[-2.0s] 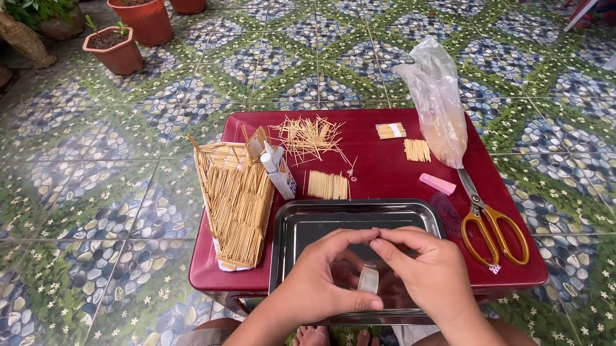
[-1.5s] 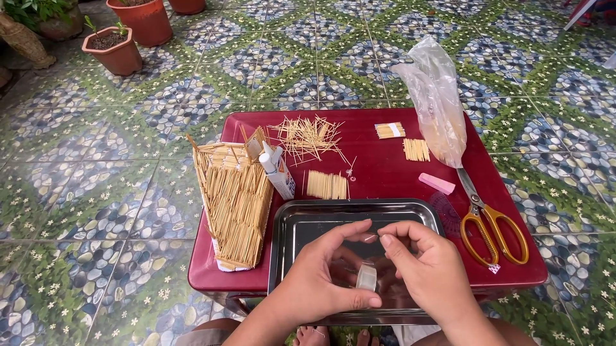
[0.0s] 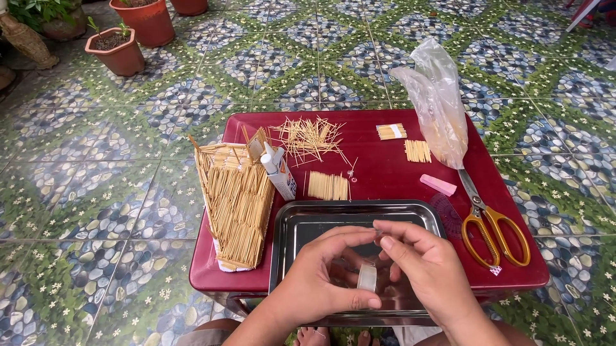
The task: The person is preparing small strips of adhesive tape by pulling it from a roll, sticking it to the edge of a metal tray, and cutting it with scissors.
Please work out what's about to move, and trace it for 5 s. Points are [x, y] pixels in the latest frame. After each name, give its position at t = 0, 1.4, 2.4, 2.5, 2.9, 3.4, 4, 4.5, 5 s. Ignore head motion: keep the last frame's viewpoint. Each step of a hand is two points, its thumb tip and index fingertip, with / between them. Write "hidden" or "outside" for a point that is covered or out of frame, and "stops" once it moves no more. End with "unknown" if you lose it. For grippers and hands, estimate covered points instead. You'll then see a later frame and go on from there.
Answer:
roll of clear tape: [367, 278] [355, 260] [357, 273] [357, 274] [357, 274] [356, 272] [358, 270] [357, 268] [355, 265]
left hand: [376, 307]/[376, 238] [368, 285]/[352, 219] [359, 298]/[364, 220] [360, 299]/[364, 220] [361, 299]/[366, 223] [362, 296]/[362, 221] [367, 293]/[355, 226] [366, 291]/[354, 225] [361, 288]/[350, 224]
right hand: [387, 245]/[374, 228] [375, 247]/[365, 222] [369, 255]/[361, 231] [369, 256]/[361, 231] [369, 256]/[361, 232] [370, 254]/[363, 224] [366, 253]/[361, 223] stops

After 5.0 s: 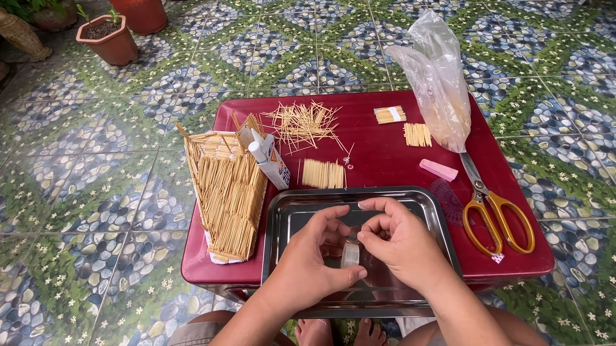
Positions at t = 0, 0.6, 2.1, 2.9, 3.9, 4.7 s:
roll of clear tape: [350, 254] [353, 253] [396, 273] [383, 279] [386, 276] [386, 275]
left hand: [357, 277]/[345, 212] [364, 275]/[348, 215] [346, 246]/[354, 231] [349, 270]/[353, 249] [345, 274]/[358, 272] [339, 279]/[356, 278]
right hand: [363, 238]/[358, 209] [361, 236]/[356, 208] [402, 289]/[395, 241] [389, 292]/[380, 248] [395, 291]/[383, 243] [393, 289]/[382, 243]

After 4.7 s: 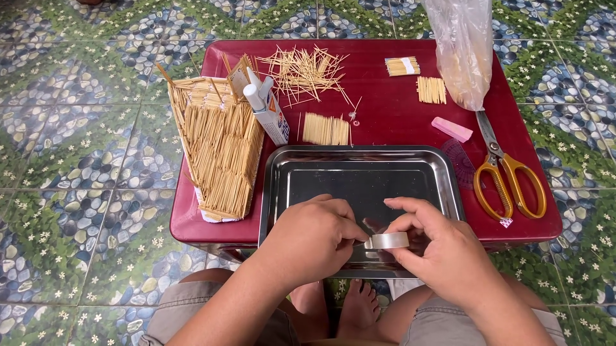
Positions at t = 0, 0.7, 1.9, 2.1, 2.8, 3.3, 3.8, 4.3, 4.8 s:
roll of clear tape: [390, 240] [391, 239] [392, 237] [392, 236] [401, 231] [384, 237] stops
left hand: [340, 243]/[359, 242] [339, 244]/[361, 240] [356, 245]/[354, 243] [357, 246]/[353, 243] [346, 244]/[365, 235] [342, 236]/[357, 229] [343, 238]/[357, 230] [342, 238]/[358, 235] [341, 244]/[354, 246]
right hand: [396, 255]/[387, 206] [399, 254]/[389, 206] [399, 250]/[390, 204] [400, 250]/[389, 203] [407, 246]/[402, 198] [389, 253]/[383, 208] stops

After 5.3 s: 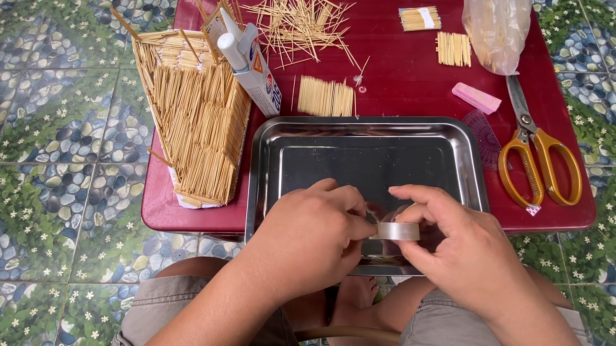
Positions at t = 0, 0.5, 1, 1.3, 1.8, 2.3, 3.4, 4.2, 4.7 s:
roll of clear tape: [398, 231] [416, 221] [416, 221] [414, 223] [395, 228] [395, 234] stops
left hand: [348, 244]/[360, 243] [370, 218]/[376, 228] [384, 221]/[380, 228] [383, 224]/[379, 231] [353, 229]/[352, 238] [365, 232]/[350, 236] [363, 234]/[353, 236] [363, 231]/[345, 233] [364, 233]/[349, 231]
right hand: [405, 249]/[394, 196] [416, 238]/[428, 173] [415, 237]/[430, 173] [412, 238]/[426, 175] [406, 244]/[392, 203] [402, 247]/[387, 224] [402, 246]/[385, 221] [403, 244]/[389, 227] [403, 245]/[391, 224]

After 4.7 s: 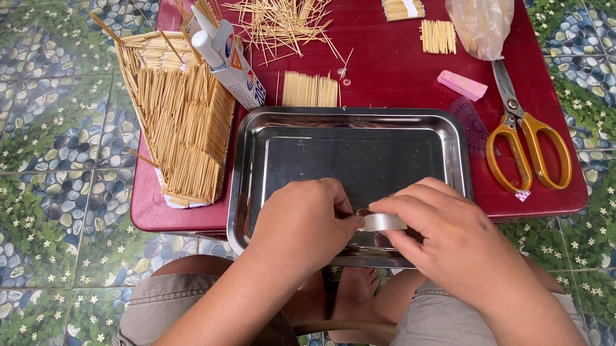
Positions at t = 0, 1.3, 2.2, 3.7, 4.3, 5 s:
roll of clear tape: [385, 222] [407, 221] [406, 220] [413, 217] stops
left hand: [354, 223]/[339, 222] [350, 223]/[341, 213] [372, 261]/[367, 213] [372, 252]/[377, 215] [380, 255]/[382, 223] [374, 259]/[377, 217]
right hand: [392, 234]/[379, 213] [414, 234]/[404, 214] [412, 232]/[405, 217] [419, 227]/[414, 216] [419, 225]/[412, 213] [422, 227]/[419, 221]

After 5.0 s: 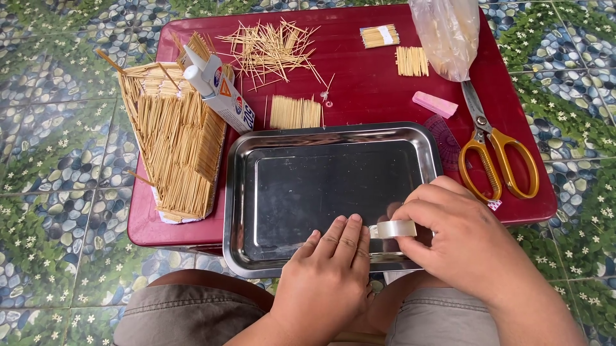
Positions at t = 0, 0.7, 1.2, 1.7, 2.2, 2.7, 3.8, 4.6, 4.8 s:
roll of clear tape: [397, 229] [397, 225] [399, 228] [396, 227] [387, 228] [382, 232] [374, 230] [383, 230] [387, 229]
stainless steel tray: [334, 195] [336, 194] [335, 194] [335, 196] [341, 195] [341, 195] [341, 195] [347, 197] [346, 198]
left hand: [360, 269]/[361, 229] [356, 274]/[359, 228] [361, 267]/[364, 236] [366, 269]/[369, 234] [364, 256]/[367, 202] [368, 251]/[386, 219] [360, 245]/[368, 221] [374, 248]/[382, 224] [380, 262]/[361, 202]
right hand: [403, 237]/[400, 232] [402, 234]/[398, 225] [407, 237]/[403, 230] [398, 233]/[399, 225] [380, 241]/[379, 212] [411, 249]/[403, 213] [406, 273]/[395, 241] [400, 251]/[399, 210] [399, 239]/[398, 216]

